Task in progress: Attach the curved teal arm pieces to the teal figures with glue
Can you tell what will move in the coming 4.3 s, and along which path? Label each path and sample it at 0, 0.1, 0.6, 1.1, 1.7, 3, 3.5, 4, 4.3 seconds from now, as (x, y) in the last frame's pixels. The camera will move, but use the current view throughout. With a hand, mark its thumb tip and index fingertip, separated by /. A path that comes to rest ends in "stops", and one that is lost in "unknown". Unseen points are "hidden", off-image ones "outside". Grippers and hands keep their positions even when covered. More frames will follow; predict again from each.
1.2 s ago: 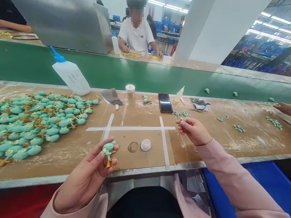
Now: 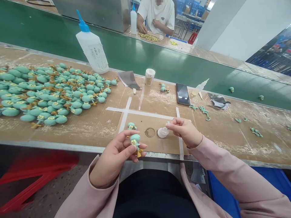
teal figure with orange legs: (135, 143) (136, 143) (136, 142) (136, 143) (137, 143) (155, 143) (154, 142) (158, 141) (156, 147)
curved teal arm piece: (168, 124) (168, 123) (169, 124) (171, 129) (170, 130) (166, 139) (167, 142) (161, 147) (159, 161)
left hand: (137, 144)/(138, 134) (137, 143)/(138, 134) (137, 143)/(138, 134) (137, 144)/(138, 135) (137, 144)/(138, 136) (158, 149)/(155, 132) (158, 149)/(154, 134) (160, 153)/(160, 132) (153, 159)/(156, 139)
right hand: (165, 125)/(173, 129) (165, 125)/(173, 130) (166, 127)/(173, 130) (171, 131)/(177, 135) (170, 132)/(176, 136) (167, 144)/(168, 149) (167, 148)/(167, 157) (167, 150)/(163, 155) (159, 156)/(172, 149)

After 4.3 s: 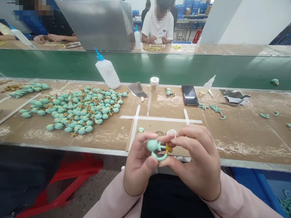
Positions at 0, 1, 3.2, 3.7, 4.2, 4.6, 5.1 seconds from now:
teal figure with orange legs: (156, 146) (158, 154) (163, 161) (164, 151) (164, 151) (140, 134) (133, 129)
curved teal arm piece: (159, 157) (160, 167) (164, 176) (164, 167) (164, 166) (137, 146) (134, 138)
left hand: (154, 156)/(156, 138) (153, 168)/(159, 147) unknown
right hand: (161, 154)/(171, 147) (157, 170)/(162, 158) (164, 176)/(171, 162) (162, 173)/(172, 157) (164, 171)/(173, 157) (171, 159)/(177, 150) (217, 122)/(217, 121)

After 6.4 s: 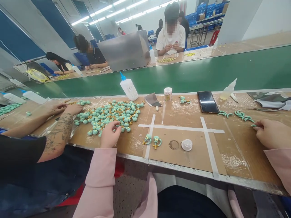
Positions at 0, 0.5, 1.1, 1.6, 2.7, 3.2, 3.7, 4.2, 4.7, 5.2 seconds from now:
teal figure with orange legs: (115, 128) (135, 131) (135, 127) hidden (159, 145) (163, 151) stops
curved teal arm piece: (254, 125) (253, 125) (243, 125) (231, 125) (193, 134) (190, 133) (189, 133) (189, 133) (189, 134) (195, 140)
left hand: (121, 126)/(120, 122) (134, 133)/(135, 128) (147, 121)/(144, 120) unknown
right hand: (255, 128)/(255, 127) (253, 126)/(254, 126) (249, 122)/(246, 123) (229, 126)/(230, 129) (193, 137)/(196, 140) (187, 135)/(192, 138) (188, 136)/(192, 138) (188, 136)/(192, 139) (188, 136)/(192, 139) (197, 142)/(200, 145)

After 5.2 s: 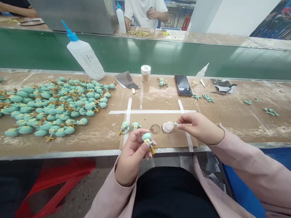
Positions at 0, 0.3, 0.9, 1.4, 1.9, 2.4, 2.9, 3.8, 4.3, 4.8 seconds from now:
teal figure with orange legs: (148, 140) (148, 140) (147, 139) (148, 138) (159, 138) (162, 136) (162, 138) (168, 147) (167, 142) (168, 143)
curved teal arm piece: (176, 124) (176, 124) (175, 124) (180, 120) (175, 133) (175, 134) (172, 138) (172, 161) (171, 155) (172, 157)
left hand: (148, 141)/(148, 133) (149, 142)/(149, 132) (149, 140)/(149, 130) (154, 143)/(149, 130) (165, 145)/(159, 128) (167, 144)/(160, 127) (167, 145)/(163, 128) (168, 164)/(170, 141) (169, 154)/(168, 136) (165, 158)/(167, 135)
right hand: (178, 125)/(180, 127) (178, 124)/(179, 127) (177, 125)/(179, 128) (182, 122)/(183, 125) (176, 134)/(175, 138) (177, 137)/(176, 140) (175, 142)/(174, 145) (171, 165)/(174, 145) (175, 163)/(174, 144) (170, 163)/(170, 141)

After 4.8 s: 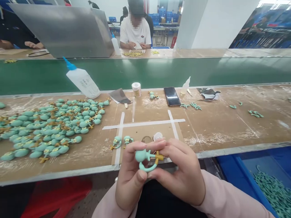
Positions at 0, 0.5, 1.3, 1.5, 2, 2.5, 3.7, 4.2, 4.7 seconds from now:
teal figure with orange legs: (146, 156) (105, 150) (79, 113) (84, 112) (91, 115) (87, 110) (88, 112) (90, 111) (93, 108)
curved teal arm piece: (148, 168) (107, 159) (81, 117) (87, 116) (94, 119) (89, 115) (90, 120) (91, 120) (94, 116)
gray and white cloth: (120, 96) (120, 96) (99, 97) (89, 104) (94, 111) (93, 113) (95, 122) (97, 122) (112, 117)
left hand: (141, 170)/(144, 149) (99, 159)/(103, 142) (78, 118)/(78, 108) (85, 118)/(82, 108) (94, 121)/(90, 110) (82, 113)/(87, 104) (88, 118)/(92, 104) (92, 119)/(95, 104) (92, 114)/(97, 102)
right hand: (147, 175)/(149, 153) (149, 124)/(152, 128) (110, 101)/(111, 103) (101, 109)/(98, 108) (102, 110)/(97, 115) (108, 113)/(100, 113) (114, 111)/(107, 113) (108, 119)/(101, 122) (126, 119)/(118, 122)

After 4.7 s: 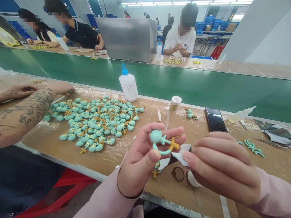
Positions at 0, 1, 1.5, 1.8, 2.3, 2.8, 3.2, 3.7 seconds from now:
teal figure with orange legs: (161, 139) (118, 141) (176, 161) (238, 183) hidden (268, 119) (201, 98) (212, 95)
curved teal arm piece: (163, 152) (123, 141) (163, 157) (201, 172) outside (239, 126) hidden hidden
gray and white cloth: (178, 156) (155, 109) (159, 105) stops
left hand: (161, 150)/(164, 129) (122, 134)/(128, 128) unknown
right hand: (189, 159)/(184, 167) (165, 115)/(160, 114) (236, 155)/(228, 152) (280, 179)/(271, 173) (265, 205)/(277, 206) (229, 133)/(227, 137) (199, 106)/(199, 107) (199, 92)/(198, 90)

